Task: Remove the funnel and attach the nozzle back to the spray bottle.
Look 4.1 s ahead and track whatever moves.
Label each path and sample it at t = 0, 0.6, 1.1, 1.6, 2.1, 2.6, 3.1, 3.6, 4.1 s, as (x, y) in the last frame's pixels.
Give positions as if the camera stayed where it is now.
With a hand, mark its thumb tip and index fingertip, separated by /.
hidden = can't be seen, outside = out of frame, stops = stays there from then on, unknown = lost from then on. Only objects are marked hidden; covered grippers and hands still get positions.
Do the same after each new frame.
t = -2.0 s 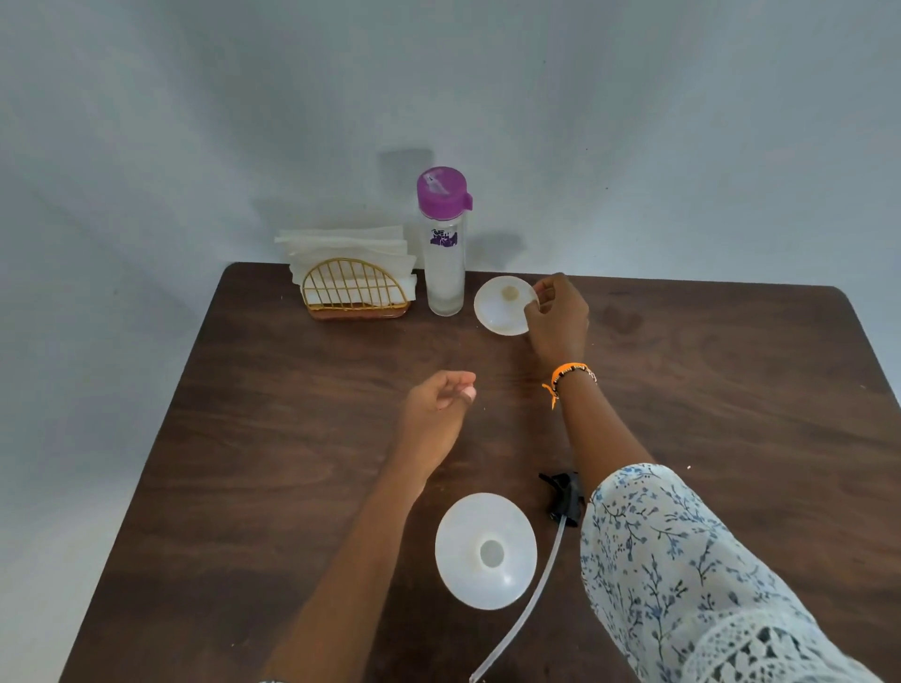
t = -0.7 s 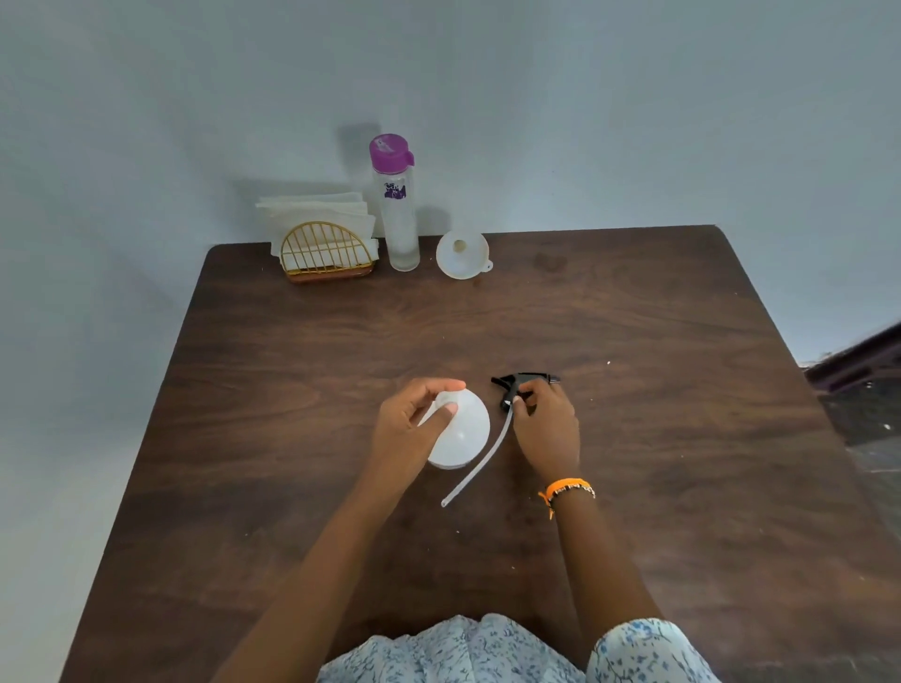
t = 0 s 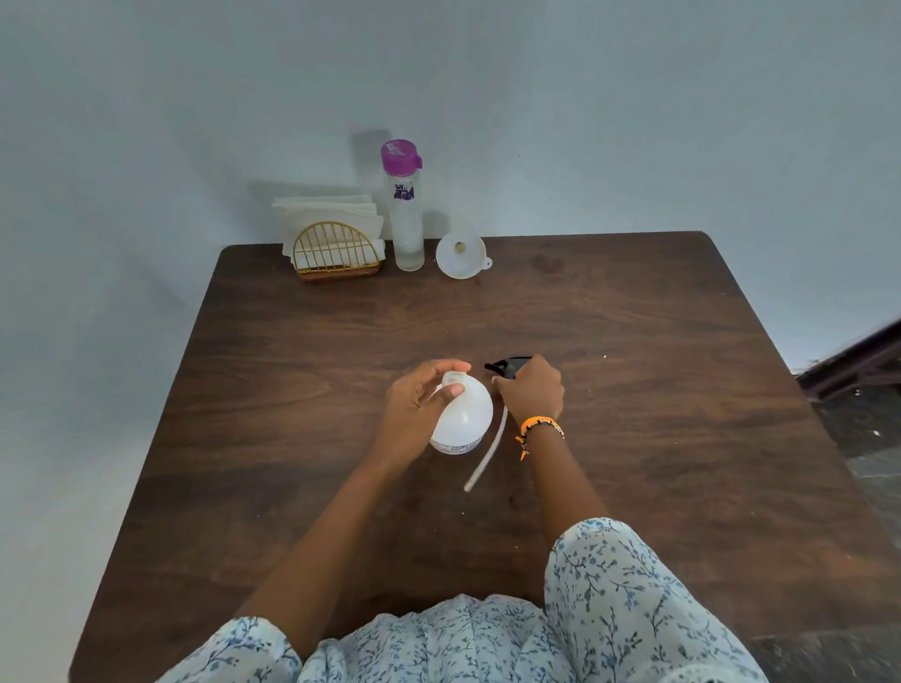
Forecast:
black trigger spray nozzle with tube: (511, 369) (536, 269) (542, 198) (486, 267) (468, 338) (457, 347) (451, 355) stops
left hand: (461, 381)/(468, 367) (463, 382)/(467, 368) (464, 381)/(467, 365) (464, 383)/(466, 365) (461, 407)/(463, 384) (458, 404)/(458, 381) (452, 402)/(452, 376) stops
right hand: (494, 376)/(522, 374) (522, 296)/(539, 278) (523, 252)/(547, 207) (470, 304)/(488, 271) (457, 366)/(459, 357) (457, 371)/(456, 366) (448, 381)/(449, 377) (450, 398)/(447, 374) (457, 397)/(455, 367)

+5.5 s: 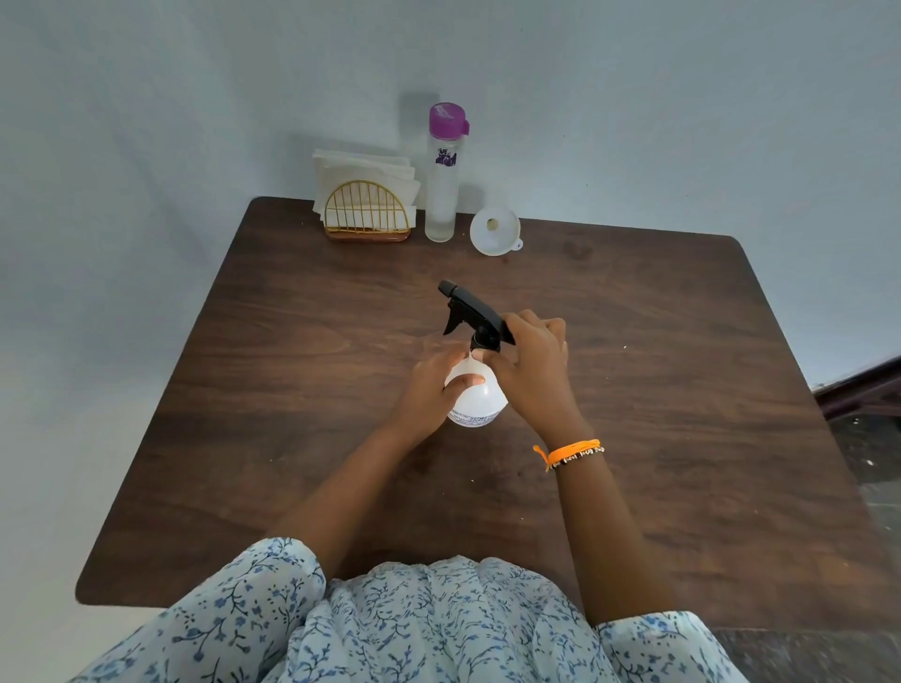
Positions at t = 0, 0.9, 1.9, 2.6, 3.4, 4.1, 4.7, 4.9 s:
right hand: (475, 347)/(486, 336) (467, 344)/(498, 350) (468, 354)/(480, 325) (475, 346)/(495, 327) (473, 352)/(482, 348) (488, 363)/(486, 341) (468, 351)/(479, 334) (457, 341)/(474, 333)

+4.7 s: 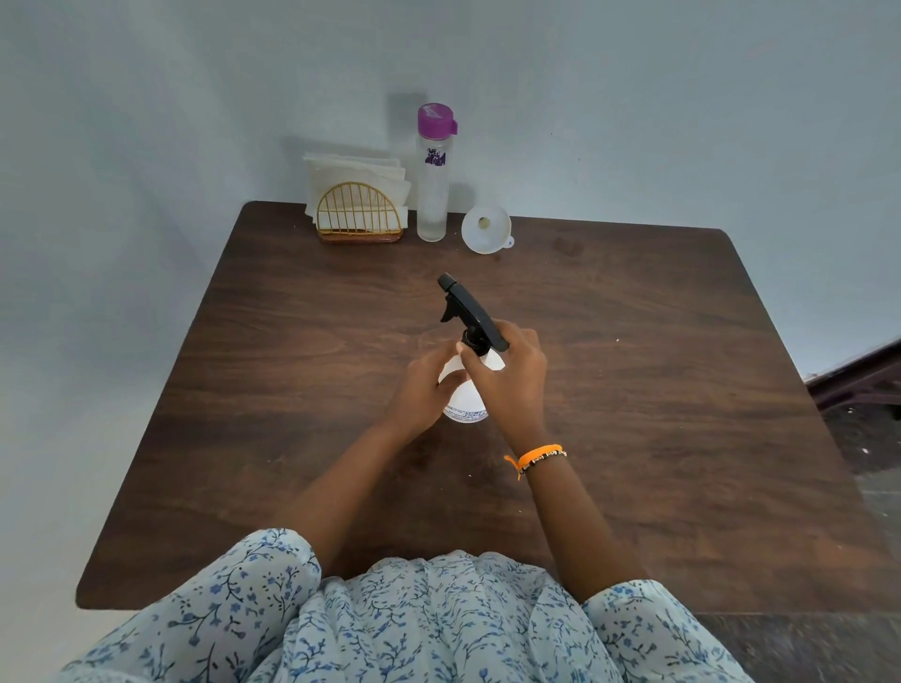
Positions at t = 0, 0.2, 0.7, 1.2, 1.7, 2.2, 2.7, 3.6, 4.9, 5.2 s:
black trigger spray nozzle with tube: (472, 315) (475, 316) (479, 318) (476, 321) (478, 321) (476, 321) (476, 320) (483, 333) (484, 319) (487, 325)
left hand: (461, 367)/(473, 341) (463, 368)/(475, 342) (466, 370)/(477, 342) (462, 369)/(473, 353) (466, 369)/(474, 341) (459, 368)/(471, 347) (462, 369)/(474, 342) (483, 391)/(490, 362) (469, 387)/(481, 354) (468, 389)/(476, 362)
right hand: (461, 346)/(471, 329) (450, 336)/(466, 328) (474, 354)/(468, 335) (451, 346)/(494, 343) (475, 360)/(468, 337) (449, 360)/(469, 330) (451, 364)/(476, 331) (462, 371)/(456, 338) (460, 352)/(455, 335) (462, 355)/(458, 344)

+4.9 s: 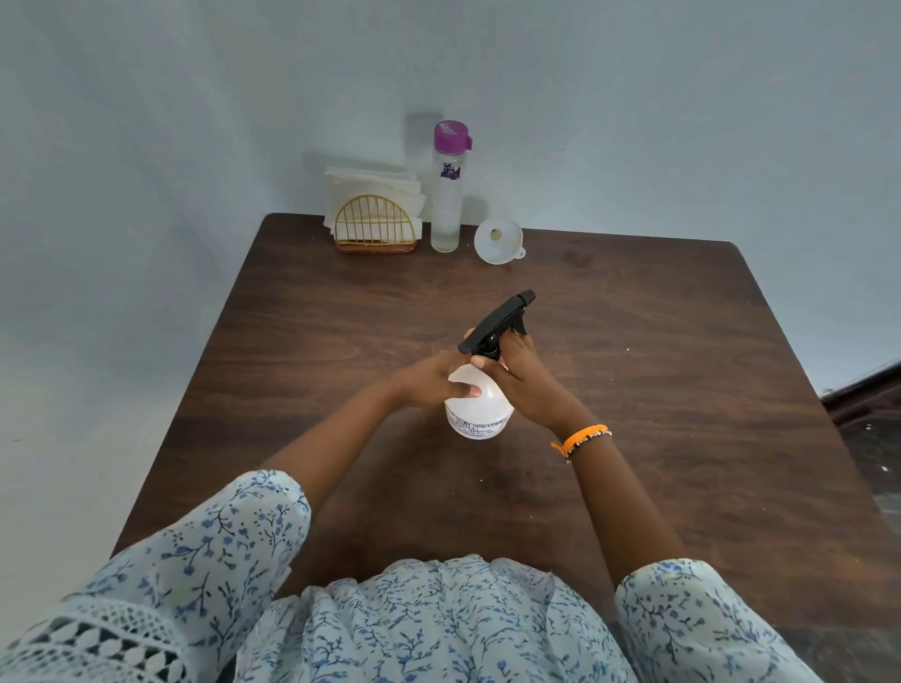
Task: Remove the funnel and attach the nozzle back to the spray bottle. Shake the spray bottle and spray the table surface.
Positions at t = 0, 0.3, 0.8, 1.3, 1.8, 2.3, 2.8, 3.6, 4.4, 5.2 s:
white plastic spray bottle: (479, 404) (477, 407) (477, 406) (485, 406) (497, 419) (494, 440) (427, 475) (532, 485) (563, 486) (554, 478)
black trigger spray nozzle with tube: (497, 325) (500, 331) (508, 336) (512, 336) (535, 319) (509, 322) (401, 366) (564, 384) (596, 386) (583, 375)
left hand: (482, 392)/(494, 361) (480, 394)/(489, 369) (479, 386)/(487, 358) (496, 399)/(491, 352) (519, 453)/(491, 368) (509, 455)/(475, 398) (352, 411)/(376, 429) (467, 422)/(480, 436) (504, 416)/(516, 428) (491, 413)/(502, 423)
right hand: (473, 358)/(468, 341) (475, 360)/(472, 350) (485, 359)/(490, 358) (483, 363)/(488, 359) (511, 338)/(502, 344) (478, 326)/(487, 333) (378, 373)/(381, 394) (545, 379)/(531, 395) (564, 380)/(562, 397) (548, 374)/(548, 388)

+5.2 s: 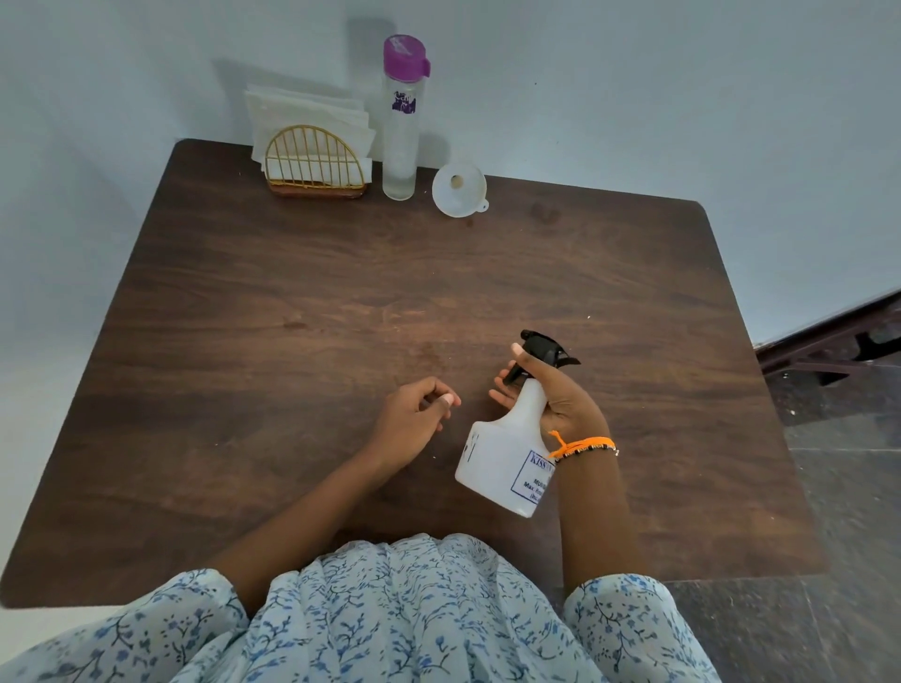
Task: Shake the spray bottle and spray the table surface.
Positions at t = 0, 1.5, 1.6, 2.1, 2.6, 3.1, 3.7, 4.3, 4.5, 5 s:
white plastic spray bottle: (508, 458) (503, 465) (500, 458) (511, 443) (527, 403) (554, 257) (547, 193) (541, 187) stops
black trigger spray nozzle with tube: (543, 352) (547, 357) (547, 358) (536, 348) (570, 294) (585, 188) (574, 122) (566, 122) stops
left hand: (445, 392)/(458, 402) (441, 400)/(454, 408) (439, 400)/(454, 409) (429, 394)/(445, 403) (437, 385)/(453, 395) (456, 313)/(473, 319) (466, 247)/(480, 251) (462, 229)/(476, 230) (439, 233)/(455, 231) (340, 224)/(356, 221)
right hand: (507, 350)/(507, 365) (528, 343)/(510, 363) (529, 337)/(514, 360) (509, 335)/(507, 363) (555, 282)/(543, 292) (562, 198)/(574, 186) (554, 144)/(571, 125) (563, 150)/(588, 146) (521, 179)/(535, 172) (350, 174)/(343, 153)

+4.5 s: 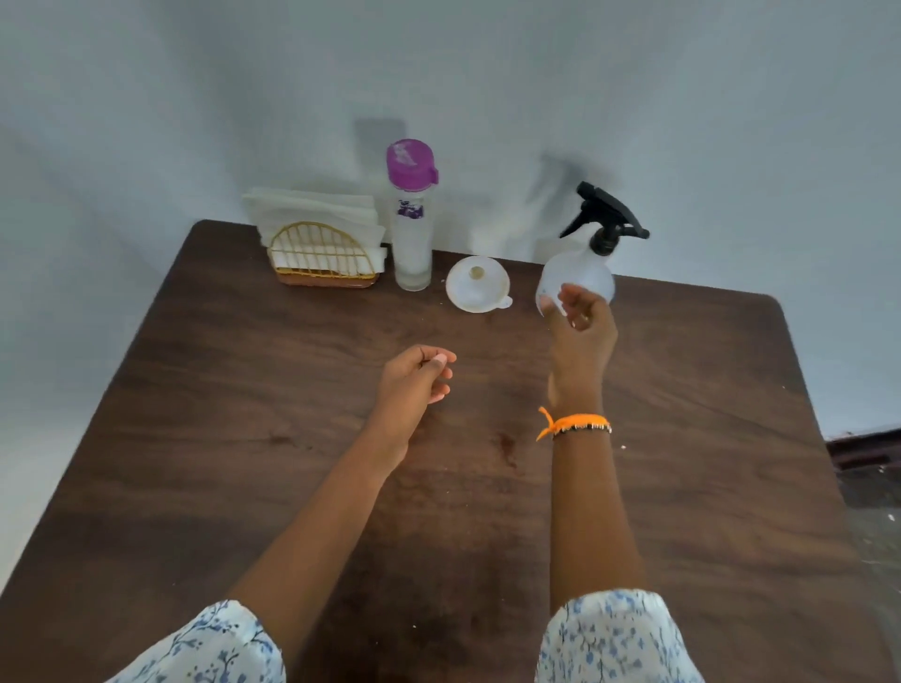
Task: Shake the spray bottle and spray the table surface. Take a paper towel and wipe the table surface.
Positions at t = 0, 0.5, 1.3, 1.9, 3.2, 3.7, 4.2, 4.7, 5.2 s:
white paper towel: hidden hidden hidden (283, 224) (284, 200) (285, 195) (278, 289) (297, 368) (308, 435)
left hand: (440, 356)/(457, 357) (326, 345)/(343, 343) (264, 316)/(282, 310) (234, 211)/(218, 188) (251, 184)/(260, 178) (212, 218)/(223, 179) (218, 246)/(258, 252) (248, 302)/(267, 306) (254, 368)/(283, 370)
right hand: (541, 298)/(560, 289) (347, 282)/(341, 259) (299, 198)/(293, 182) (293, 199)/(290, 195) (305, 144)/(300, 132) (297, 139)/(302, 115) (280, 213)/(297, 195) (296, 283)/(304, 281) (307, 357)/(308, 357)

